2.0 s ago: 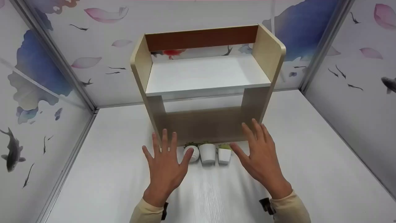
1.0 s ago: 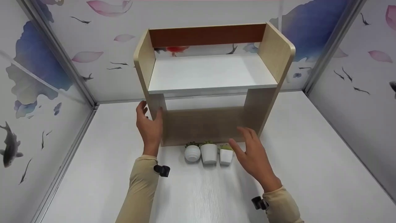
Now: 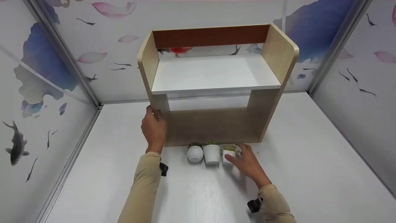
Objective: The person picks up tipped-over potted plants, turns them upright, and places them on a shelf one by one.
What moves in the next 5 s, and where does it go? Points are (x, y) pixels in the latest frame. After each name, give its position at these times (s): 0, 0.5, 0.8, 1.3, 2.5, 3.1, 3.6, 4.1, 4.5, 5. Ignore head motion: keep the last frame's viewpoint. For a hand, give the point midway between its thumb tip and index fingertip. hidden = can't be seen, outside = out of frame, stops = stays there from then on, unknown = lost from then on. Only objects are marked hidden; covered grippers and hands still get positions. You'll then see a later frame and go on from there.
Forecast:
yellow-green succulent in square white pot: (229, 155) (229, 156) (233, 157) (236, 160) (237, 165) (237, 166) (236, 165) (237, 165) (236, 165) (240, 158)
right hand: (233, 148) (232, 152) (236, 154) (240, 159) (243, 163) (237, 164) (236, 166) (236, 166) (236, 166) (239, 160)

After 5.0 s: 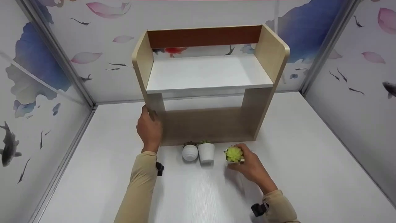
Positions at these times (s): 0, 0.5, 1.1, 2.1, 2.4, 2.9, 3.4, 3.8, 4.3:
yellow-green succulent in square white pot: (234, 156) (243, 136) (249, 95) (246, 68) (244, 71) stops
right hand: (233, 158) (241, 138) (249, 95) (246, 66) (245, 69) stops

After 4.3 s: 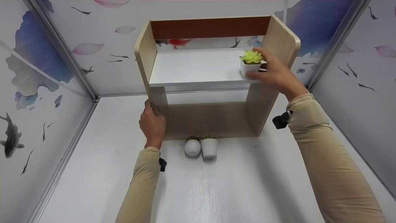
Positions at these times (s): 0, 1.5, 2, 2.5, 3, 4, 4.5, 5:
right hand: (251, 63) (233, 105) (219, 135) (215, 143) (213, 145) (218, 143) (218, 146) (218, 150)

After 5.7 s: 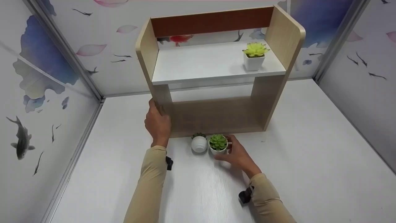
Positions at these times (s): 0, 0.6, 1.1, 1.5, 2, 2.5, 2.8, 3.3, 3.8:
green succulent in tapered white pot: (218, 144) (218, 144) (218, 144) (219, 137) (219, 114) (219, 72) (218, 53) (220, 43) (216, 56)
right hand: (221, 146) (219, 143) (220, 144) (220, 138) (220, 114) (219, 75) (218, 55) (219, 44) (217, 55)

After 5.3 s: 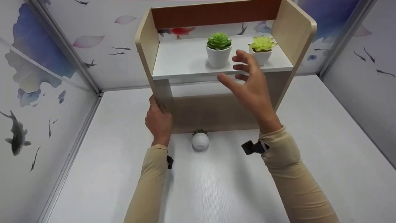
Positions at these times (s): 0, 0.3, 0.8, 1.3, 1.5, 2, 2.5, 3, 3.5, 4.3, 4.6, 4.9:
dark green succulent in round white pot: (200, 140) (200, 140) (200, 140) (199, 140) (200, 140) (199, 142) (199, 147) (199, 150) (198, 151) (199, 149) (201, 138) (194, 108)
right hand: (229, 67) (218, 92) (205, 126) (202, 134) (202, 136) (205, 138) (204, 145) (202, 149) (202, 151) (201, 149) (202, 138) (197, 109)

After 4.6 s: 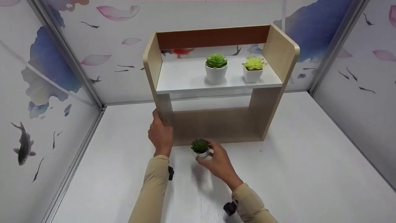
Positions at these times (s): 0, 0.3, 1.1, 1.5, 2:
dark green succulent in round white pot: (200, 149) (195, 119) (184, 68) (184, 73) (184, 74)
right hand: (201, 149) (197, 120) (186, 69) (186, 74) (195, 82)

